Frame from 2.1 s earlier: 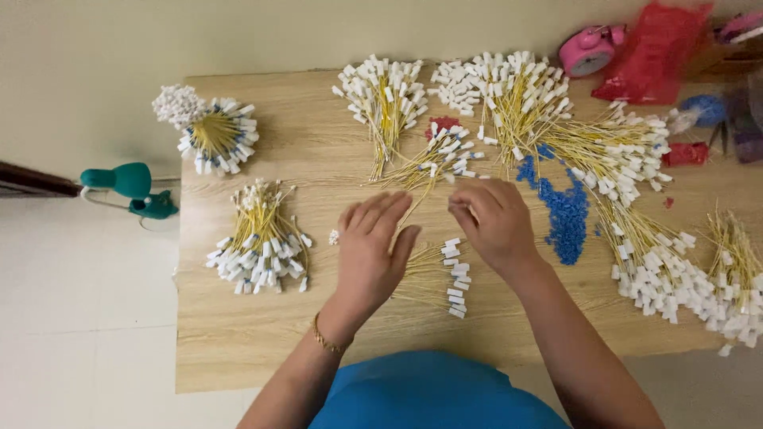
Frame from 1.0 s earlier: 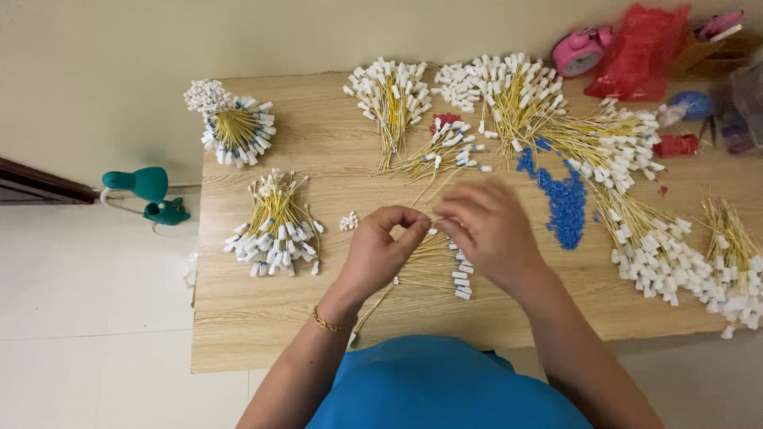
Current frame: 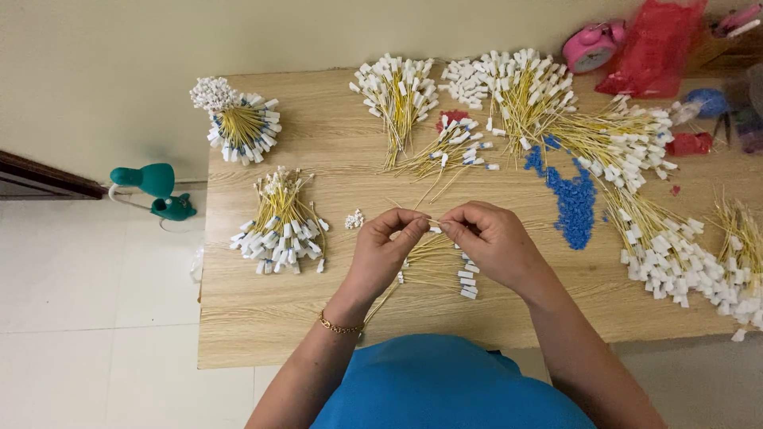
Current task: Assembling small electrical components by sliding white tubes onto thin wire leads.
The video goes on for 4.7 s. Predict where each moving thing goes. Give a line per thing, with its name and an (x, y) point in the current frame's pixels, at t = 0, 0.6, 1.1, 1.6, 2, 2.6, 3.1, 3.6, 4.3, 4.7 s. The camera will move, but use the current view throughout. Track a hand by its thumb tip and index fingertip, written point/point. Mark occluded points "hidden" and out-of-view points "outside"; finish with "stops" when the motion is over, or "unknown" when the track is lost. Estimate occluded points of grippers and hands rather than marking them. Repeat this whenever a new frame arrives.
yellow wire lead with white sleeve: (436, 220) (434, 240) (441, 245) (441, 234) (449, 231) (449, 236) (447, 239) (437, 241) (433, 250) (424, 255)
left hand: (422, 224)/(427, 223) (411, 244)/(414, 245) (363, 235)/(356, 232) (393, 224)/(393, 221) (423, 231)/(432, 225) (424, 234)/(432, 227) (430, 240)/(435, 236) (426, 243)/(431, 241) (391, 295)/(381, 288) (384, 304)/(376, 304)
right hand: (444, 226)/(445, 226) (437, 247)/(442, 250) (441, 248)/(446, 254) (445, 235)/(445, 240) (455, 235)/(457, 237) (454, 238)/(457, 240) (452, 241)/(459, 241) (442, 246)/(446, 250) (434, 252)/(438, 253) (429, 262)/(430, 253)

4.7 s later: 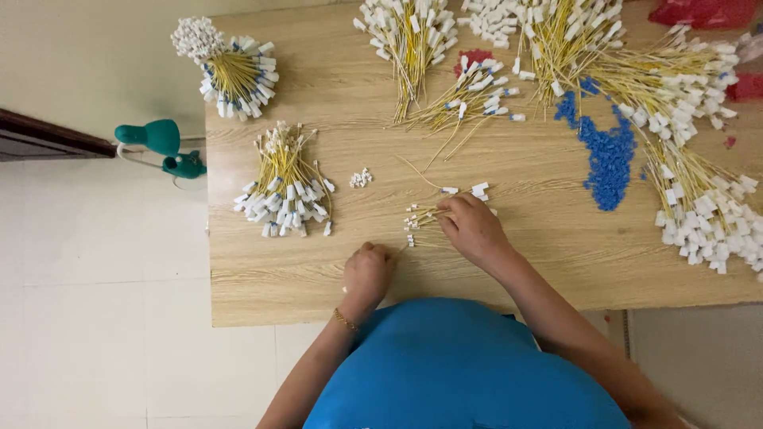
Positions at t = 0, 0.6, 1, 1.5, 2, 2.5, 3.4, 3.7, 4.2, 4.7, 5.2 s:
yellow wire lead with white sleeve: (395, 257) (398, 174) (444, 203) (471, 205) (446, 199) (448, 194) (451, 204) (456, 199) (459, 191) (463, 198) (463, 201)
left hand: (394, 260)/(385, 260) (378, 160)/(388, 171) (447, 207)/(437, 180) (420, 209)/(419, 211) (439, 206)/(438, 204) (431, 198)/(437, 194) (393, 191)/(390, 185) (373, 179)/(372, 174) (393, 180)/(388, 179) (432, 196)/(441, 189) (440, 198)/(449, 197)
right hand: (441, 219)/(443, 208) (443, 205)/(432, 194) (466, 207)/(464, 173) (530, 205)/(523, 177) (451, 204)/(452, 197) (457, 198)/(458, 197) (456, 208)/(457, 211) (457, 204)/(461, 210) (461, 197)/(463, 204) (467, 199)/(471, 206) (467, 201)/(471, 208)

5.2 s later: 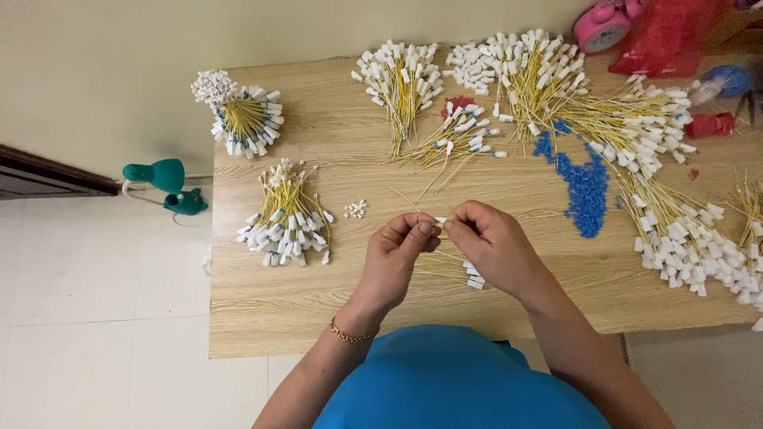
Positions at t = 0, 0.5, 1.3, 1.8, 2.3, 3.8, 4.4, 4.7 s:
yellow wire lead with white sleeve: (415, 206) (415, 206) (415, 206) (415, 206) (415, 206) (429, 231) (461, 222) (438, 223)
left hand: (426, 226)/(434, 225) (427, 225)/(435, 223) (424, 225)/(432, 215) (424, 225)/(433, 217) (425, 228)/(433, 220) (419, 230)/(415, 207) (418, 232)/(417, 235) (432, 227)/(429, 224)
right hand: (449, 227)/(453, 234) (452, 225)/(456, 230) (453, 224)/(460, 228) (454, 223)/(463, 225) (452, 228)/(460, 229) (433, 232)/(441, 224) (506, 216)/(504, 211) (441, 232)/(446, 219)

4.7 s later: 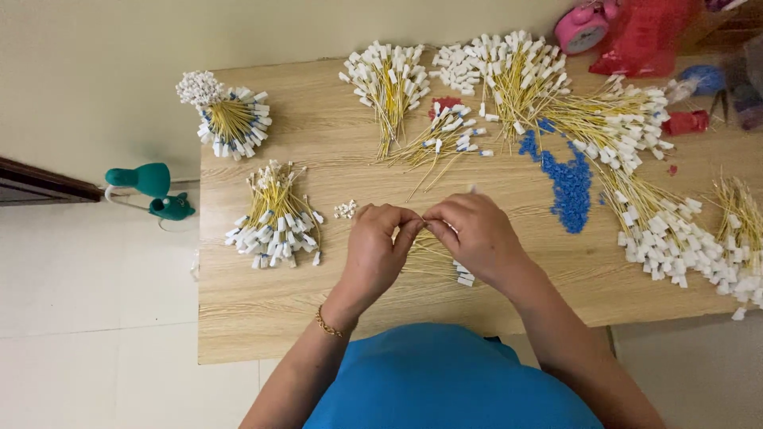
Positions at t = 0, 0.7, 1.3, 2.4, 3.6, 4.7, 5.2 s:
yellow wire lead with white sleeve: (424, 220) (428, 218) (424, 216) (420, 241) (435, 224) stops
left hand: (419, 224)/(416, 222) (411, 220)/(416, 220) (410, 219)/(416, 222) (360, 231)/(360, 229) (393, 218)/(399, 209) (414, 231)/(420, 223) (418, 234)/(424, 228)
right hand: (427, 229)/(433, 217) (435, 222)/(436, 222) (430, 220)/(430, 218) (424, 247)/(428, 248) (440, 228)/(441, 231) (439, 230)/(444, 231) (435, 234)/(442, 234)

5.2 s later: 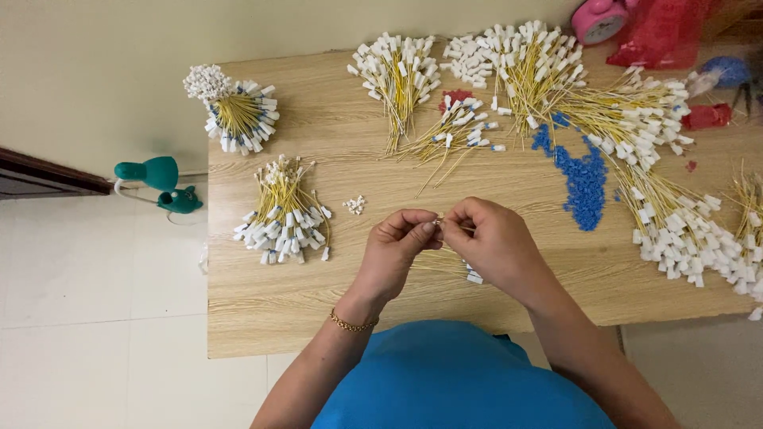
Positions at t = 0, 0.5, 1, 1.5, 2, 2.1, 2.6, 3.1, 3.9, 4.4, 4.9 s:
yellow wire lead with white sleeve: hidden hidden hidden (449, 177) (441, 201) (444, 204) (449, 220) (469, 213) (432, 221) (440, 212) (439, 221)
yellow wire lead with white sleeve: hidden hidden hidden hidden (488, 176) (486, 169) (469, 163) stops
left hand: (428, 226)/(434, 220) (411, 239)/(413, 237) (401, 245)/(401, 237) (405, 224)/(402, 216) (429, 214)/(436, 211) (432, 219)/(438, 213) (447, 235)/(438, 218) (441, 238)/(441, 233) (428, 228)/(428, 223) (423, 219)/(426, 212) (423, 219)/(422, 220)
right hand: (446, 227)/(453, 227) (437, 228)/(443, 230) (439, 178)/(448, 178) (464, 175)/(463, 173) (476, 189)/(489, 154) (494, 182)/(487, 159) (488, 196)/(485, 181) (510, 185)/(510, 172) (439, 228)/(440, 219) (449, 218)/(448, 221) (444, 226)/(447, 226)

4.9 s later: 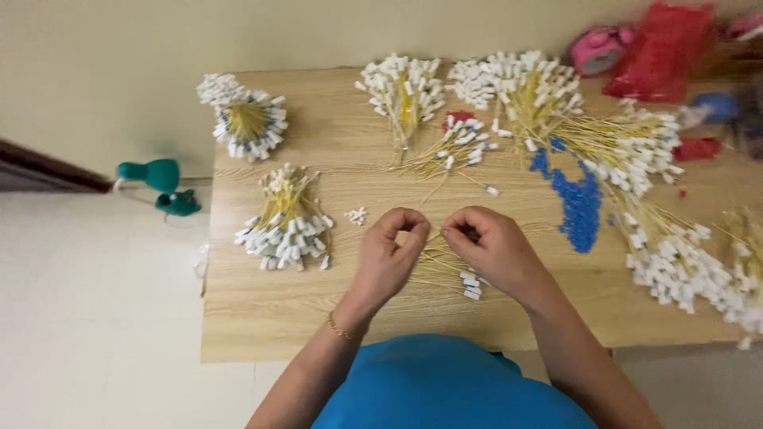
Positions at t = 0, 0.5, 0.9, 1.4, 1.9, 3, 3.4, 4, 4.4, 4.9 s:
yellow wire lead with white sleeve: (440, 229) (439, 222) (440, 223) (437, 226) (435, 227) (439, 245) (443, 238) stops
tiny white connector: hidden hidden hidden hidden hidden hidden (358, 233) (434, 232) stops
left hand: (425, 226)/(424, 227) (425, 227)/(428, 218) (427, 228)/(430, 220) (425, 228)/(430, 230) (422, 228)/(430, 226) (359, 228)/(354, 225) (368, 226)/(362, 227) (423, 234)/(429, 225) stops

